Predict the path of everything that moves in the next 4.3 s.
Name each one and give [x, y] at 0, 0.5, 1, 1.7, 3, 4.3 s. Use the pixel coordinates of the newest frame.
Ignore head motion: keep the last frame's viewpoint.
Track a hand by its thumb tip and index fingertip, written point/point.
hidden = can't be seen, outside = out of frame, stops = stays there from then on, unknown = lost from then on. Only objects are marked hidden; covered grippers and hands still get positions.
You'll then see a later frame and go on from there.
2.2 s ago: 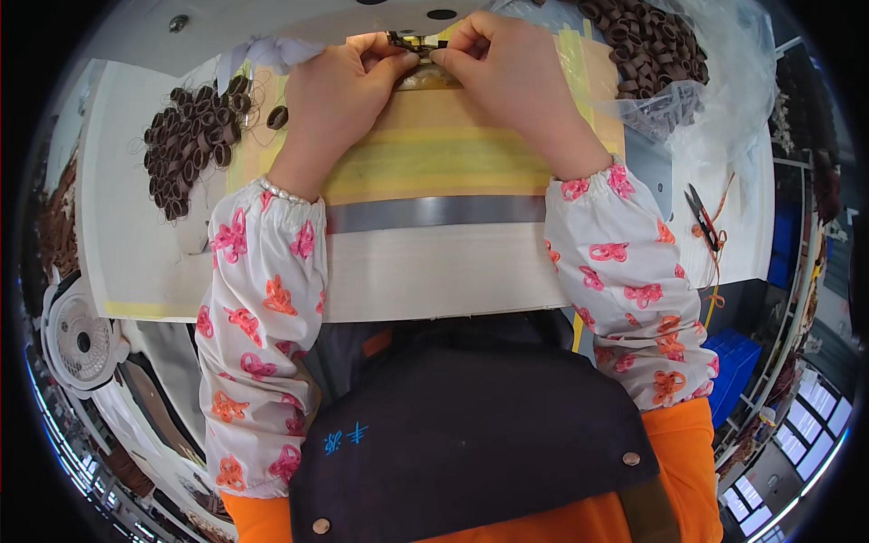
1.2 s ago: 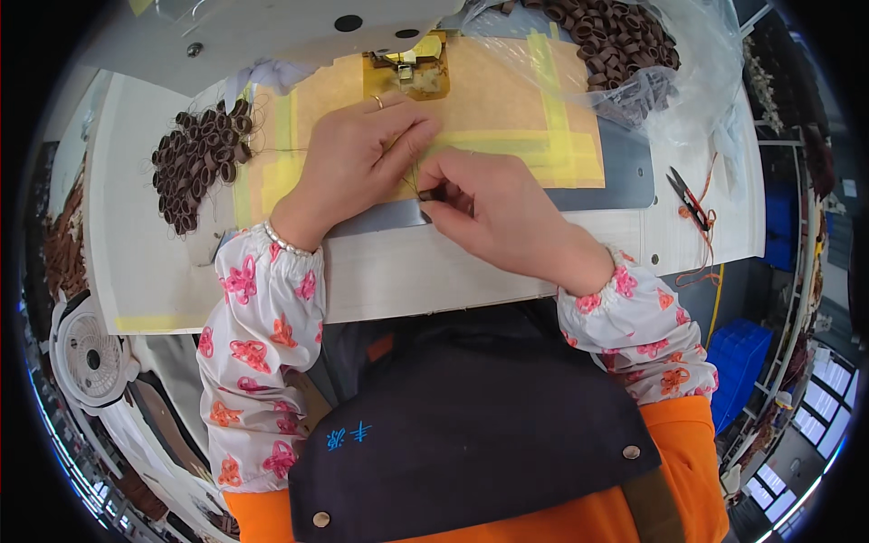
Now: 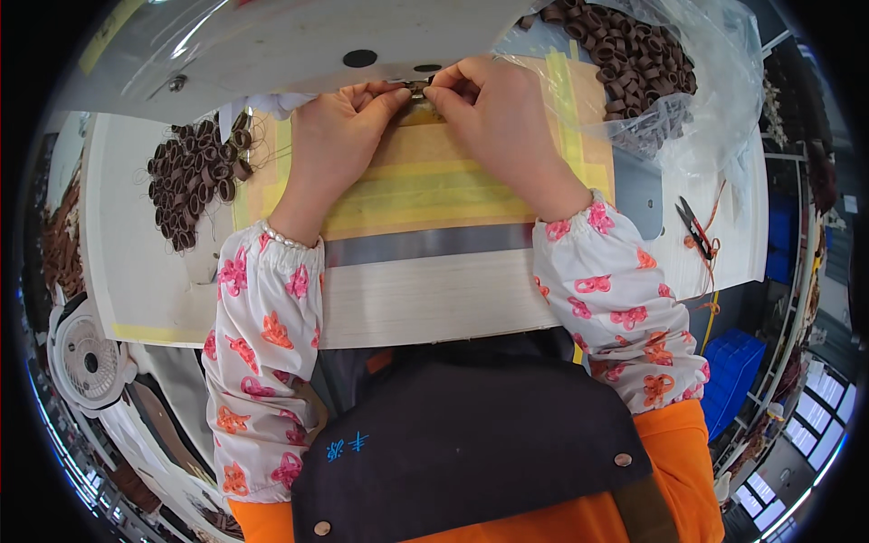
brown strap loop: [417, 92] [417, 92] [415, 91] [417, 90] [287, 141] [287, 141]
left hand: [401, 94]/[391, 96] [402, 91]/[386, 103] [401, 95]/[384, 110] [404, 91]/[387, 103] [375, 118]/[366, 89] [414, 141]/[410, 121]
right hand: [437, 92]/[449, 93] [439, 90]/[450, 93] [435, 91]/[452, 94] [437, 90]/[449, 94] [590, 40]/[582, 21] [442, 128]/[437, 115]

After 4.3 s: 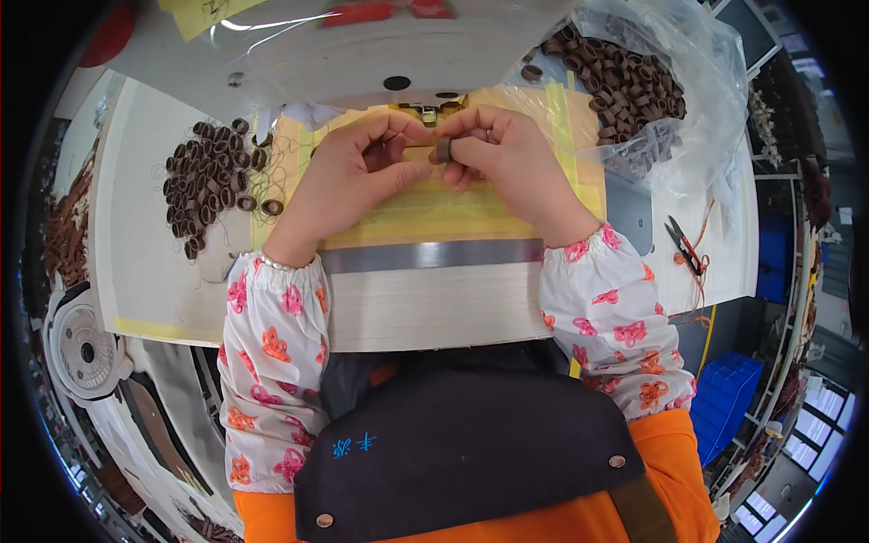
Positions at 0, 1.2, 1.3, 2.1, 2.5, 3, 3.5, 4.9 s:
brown strap loop: [443, 149] [425, 127] [425, 126] [431, 115] [431, 114] [430, 115] [423, 113] [455, 172]
left hand: [423, 161]/[420, 143] [414, 128]/[408, 127] [414, 127]/[408, 127] [424, 119]/[410, 116] [419, 112]/[408, 115] [418, 113]/[405, 115] [412, 115]/[396, 116] [419, 152]/[421, 145]
right hand: [449, 150]/[445, 139] [442, 142]/[448, 129] [440, 140]/[446, 126] [446, 115]/[449, 106] [445, 114]/[451, 107] [448, 112]/[458, 113] [435, 111]/[449, 105] [453, 186]/[458, 176]

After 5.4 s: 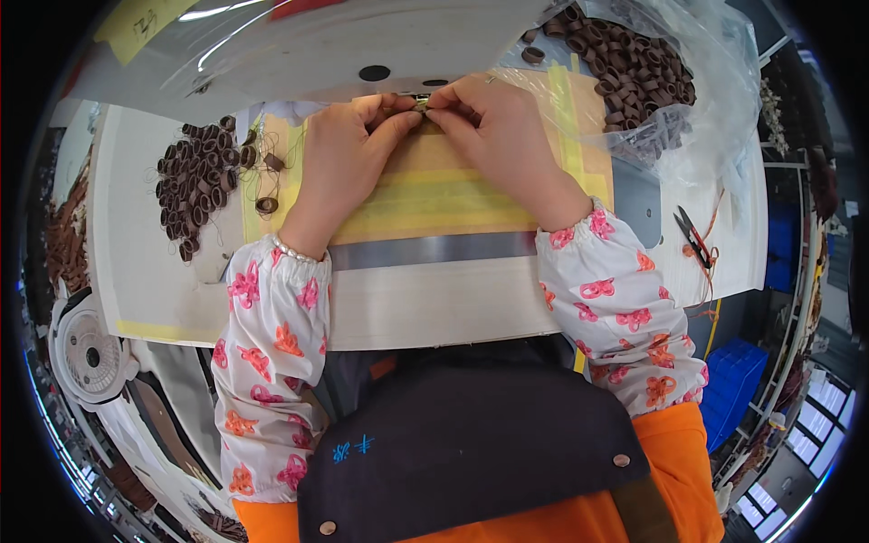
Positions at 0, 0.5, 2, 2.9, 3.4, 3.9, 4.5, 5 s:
brown strap loop: [422, 110] [423, 103] [418, 111] [304, 141] [304, 141] [304, 141] [304, 141] hidden
brown strap loop: hidden hidden hidden [467, 105] [440, 127] [430, 135] [426, 104] [424, 103]
left hand: [413, 116]/[405, 108] [411, 107]/[398, 109] [419, 130]/[401, 141] [399, 115]/[378, 110] [429, 135]/[415, 130] [418, 135]/[410, 132] [416, 105]/[401, 105] [414, 102]/[399, 103]
right hand: [433, 110]/[440, 101] [442, 103]/[450, 101] [489, 66]/[500, 56] [458, 114]/[452, 97] [445, 136]/[436, 108] [437, 145]/[433, 128] [439, 102]/[442, 92] [443, 102]/[452, 99]

